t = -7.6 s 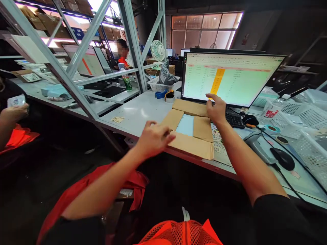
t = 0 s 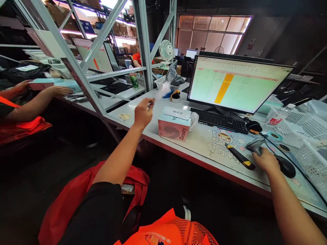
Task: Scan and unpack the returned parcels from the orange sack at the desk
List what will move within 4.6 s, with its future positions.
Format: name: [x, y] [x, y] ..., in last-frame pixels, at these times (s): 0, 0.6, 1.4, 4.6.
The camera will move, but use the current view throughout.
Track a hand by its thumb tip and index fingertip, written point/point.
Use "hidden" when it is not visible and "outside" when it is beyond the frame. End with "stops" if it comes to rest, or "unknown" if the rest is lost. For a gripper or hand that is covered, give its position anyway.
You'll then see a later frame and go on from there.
white paper leaflets: [161, 94] [188, 117] [187, 113] [205, 131]
white accessory in clear plastic bag: [194, 120] [204, 126] [217, 134] hidden
grey barcode scanner: [257, 147] [263, 154] [263, 154] hidden
left hand: [152, 105]/[154, 103] [182, 122]/[185, 108] [185, 115]/[185, 106] outside/[0, 181]
right hand: [253, 152]/[262, 148] [214, 126]/[215, 116] [219, 128]/[221, 131] unknown

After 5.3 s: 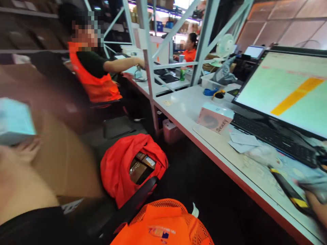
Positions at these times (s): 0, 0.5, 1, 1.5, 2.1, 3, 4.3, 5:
pink and blue beauty product box: [215, 119] [215, 119] [221, 117] [245, 149] [241, 148] [247, 148] [206, 116] [209, 118]
grey barcode scanner: hidden [313, 186] [314, 183] [316, 186] [316, 185] [316, 185] [326, 199] [326, 199]

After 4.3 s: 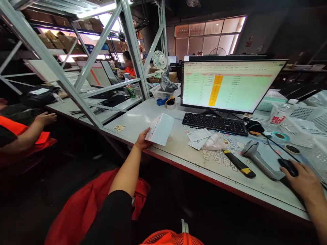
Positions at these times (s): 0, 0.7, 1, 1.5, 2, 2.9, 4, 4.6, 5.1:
left hand: [149, 128]/[155, 129] [149, 131]/[147, 125] [173, 133]/[169, 118] [181, 134]/[177, 126] [181, 127]/[175, 125] [230, 133]/[226, 127] unknown

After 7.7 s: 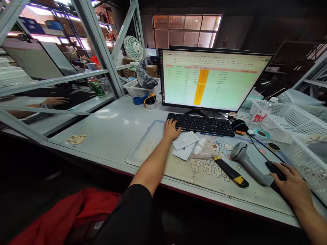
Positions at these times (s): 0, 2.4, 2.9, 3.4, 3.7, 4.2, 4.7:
grey barcode scanner: [250, 163] [250, 163] [250, 163] [250, 163] [250, 163] [243, 156] [219, 155]
black computer mouse: [276, 171] hidden [278, 173] [278, 172] [278, 172] [284, 174] [284, 174]
left hand: [180, 127]/[176, 121] [180, 128]/[180, 123] [184, 129]/[183, 123] [187, 130]/[183, 123] [187, 129]/[184, 123] [193, 145]/[190, 132] [189, 138]/[190, 132]

